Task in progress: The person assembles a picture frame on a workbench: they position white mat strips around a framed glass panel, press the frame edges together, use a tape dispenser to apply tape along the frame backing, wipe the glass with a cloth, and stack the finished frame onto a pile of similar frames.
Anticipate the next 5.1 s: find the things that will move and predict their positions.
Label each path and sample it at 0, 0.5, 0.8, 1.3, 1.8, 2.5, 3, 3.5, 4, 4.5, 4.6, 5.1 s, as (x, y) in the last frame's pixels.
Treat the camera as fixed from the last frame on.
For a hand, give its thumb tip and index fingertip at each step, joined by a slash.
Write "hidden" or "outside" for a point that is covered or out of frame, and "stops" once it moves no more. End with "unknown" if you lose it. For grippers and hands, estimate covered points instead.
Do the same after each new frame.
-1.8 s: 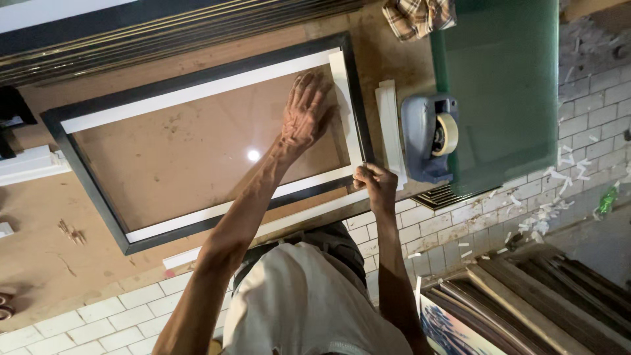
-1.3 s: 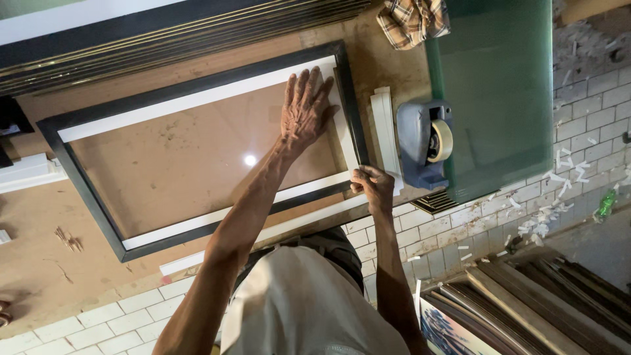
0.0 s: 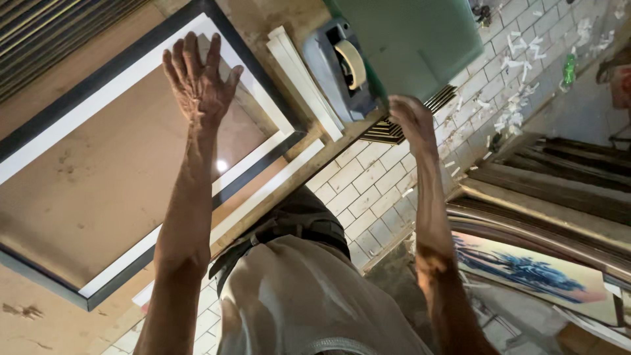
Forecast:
short white mat strip: (251, 81) (251, 79) (254, 81) (256, 84) (256, 85) (257, 80) (257, 72) (261, 71) stops
left hand: (242, 67)/(217, 31) (242, 69)/(216, 36) (242, 70)/(216, 34) (241, 71)/(216, 35) (244, 70)/(216, 34) (246, 64)/(220, 28) (253, 61)/(223, 23) (255, 60)/(228, 22) (256, 59)/(231, 22) stops
right hand: (393, 107)/(391, 100) (370, 104)/(367, 102) (377, 109)/(373, 104) (375, 121)/(374, 120) (375, 119)/(374, 116) (309, 106)/(303, 91) (232, 11)/(223, 4) (236, 10)/(231, 4) (225, 10)/(219, 3) (228, 7)/outside (232, 8)/outside (238, 2)/outside

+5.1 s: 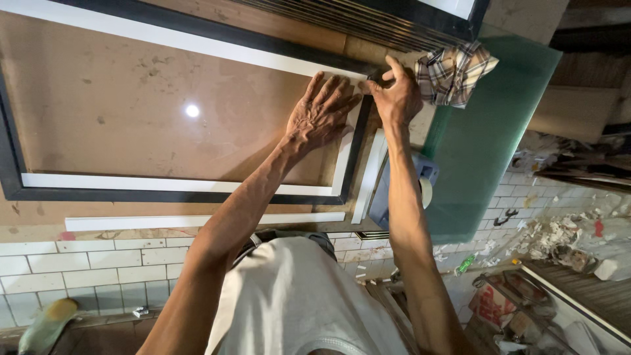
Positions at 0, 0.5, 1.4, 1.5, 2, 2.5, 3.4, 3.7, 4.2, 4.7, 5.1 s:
short white mat strip: (347, 140) (345, 141) (343, 138) (341, 138) (335, 131) (334, 126) (336, 127) (334, 127) (336, 135) (339, 139) (340, 134)
left hand: (350, 130)/(359, 96) (348, 131)/(358, 96) (346, 129)/(353, 93) (342, 127)/(353, 94) (310, 180)/(328, 169) (308, 184)/(326, 184) (310, 182)/(326, 187) (308, 180)/(327, 185) (314, 186)/(331, 171) stops
right hand: (369, 79)/(390, 55) (360, 73)/(386, 60) (362, 58)/(395, 58) (386, 97)/(412, 89) (396, 270)/(403, 268) (399, 236)/(402, 227) (384, 227)/(382, 225) (382, 228)/(385, 226) (345, 234)/(341, 226) (326, 191)/(322, 191) (330, 191)/(326, 190)

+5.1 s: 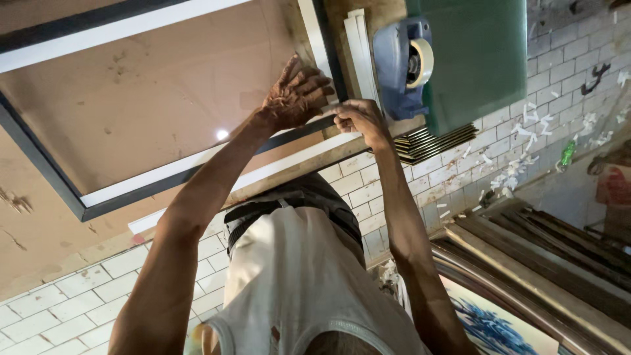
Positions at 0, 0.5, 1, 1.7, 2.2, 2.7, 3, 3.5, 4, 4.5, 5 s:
left hand: (325, 114)/(333, 90) (327, 115)/(331, 84) (331, 115)/(337, 94) (328, 125)/(342, 107) (329, 119)/(342, 107) (316, 124)/(340, 108) (331, 135)/(347, 108) (332, 139)/(348, 115) (344, 119)/(353, 85) (355, 124)/(358, 107) (364, 121)/(377, 112)
right hand: (339, 109)/(337, 111) (348, 123)/(369, 81) (344, 114)/(360, 100) (343, 117)/(355, 108) (382, 153)/(387, 144) (366, 160)/(368, 154) (365, 159)/(366, 154) (378, 155)/(379, 151) (428, 98)/(424, 93) (425, 102)/(422, 99) (413, 126)/(414, 123)

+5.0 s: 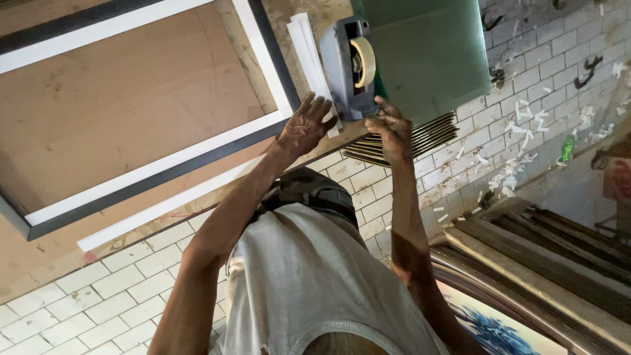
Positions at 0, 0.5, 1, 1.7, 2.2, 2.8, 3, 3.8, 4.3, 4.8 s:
short white mat strip: (315, 73) (315, 73) (315, 73) (319, 79) (315, 64) (301, 55) (292, 74) (76, 137) (27, 133) (2, 140)
left hand: (323, 126)/(336, 116) (325, 122)/(333, 114) (328, 123)/(340, 116) (317, 114)/(317, 103) (307, 95)/(300, 101) (317, 110)/(310, 119) (295, 128)/(290, 136) (44, 202)/(33, 199) (13, 130)/outside outside
right hand: (371, 128)/(371, 124) (368, 118)/(370, 115) (339, 140)/(353, 130) (334, 132)/(349, 126) (333, 122)/(353, 114) (321, 117)/(349, 80) (295, 108)/(319, 62) (12, 107)/(1, 37) outside (10, 84)/outside

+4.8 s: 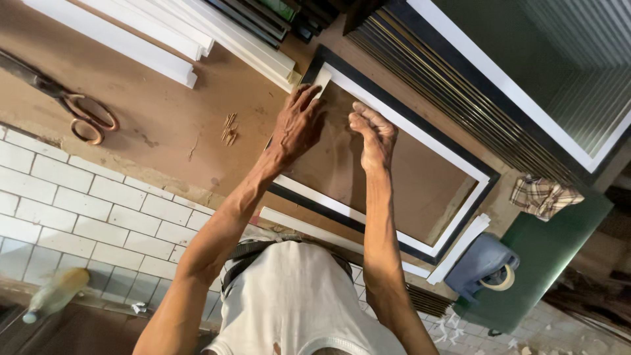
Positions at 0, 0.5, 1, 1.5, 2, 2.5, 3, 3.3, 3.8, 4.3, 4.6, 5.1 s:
left hand: (320, 118)/(323, 103) (336, 111)/(334, 113) (337, 115)/(330, 120) (336, 115)/(333, 114) (326, 115)/(323, 87) (317, 109)/(326, 90) (315, 109)/(325, 88) (318, 109)/(326, 88) (315, 107)/(330, 83) (323, 102)/(332, 74) (324, 100)/(331, 72) (320, 102)/(325, 82)
right hand: (353, 120)/(358, 107) (357, 135)/(375, 104) (347, 114)/(347, 108) (353, 117)/(354, 100) (360, 103)/(361, 99) (350, 92)/(351, 87) (351, 97)/(348, 82) (352, 84)/(344, 73) (353, 82)/(344, 66) (354, 75)/(355, 59) (354, 98)/(344, 73) (339, 90)/(331, 63)

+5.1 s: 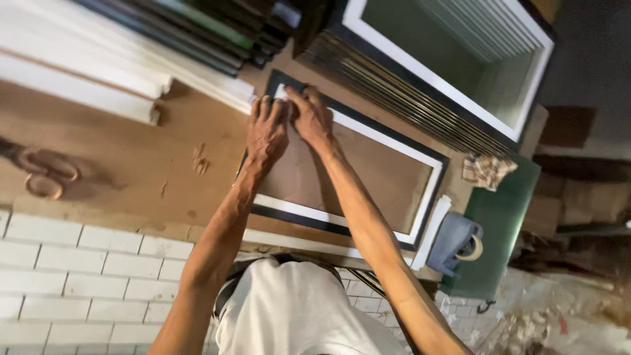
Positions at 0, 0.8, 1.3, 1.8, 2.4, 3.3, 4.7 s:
short white mat strip: (260, 144) hidden hidden hidden (249, 127) (238, 131) (257, 138)
right hand: (297, 108)/(285, 85) (285, 106)/(269, 86) (293, 114)/(289, 100) (347, 237)/(356, 228) (449, 283)/(445, 277) (429, 276)/(429, 272) (322, 263)/(357, 252)

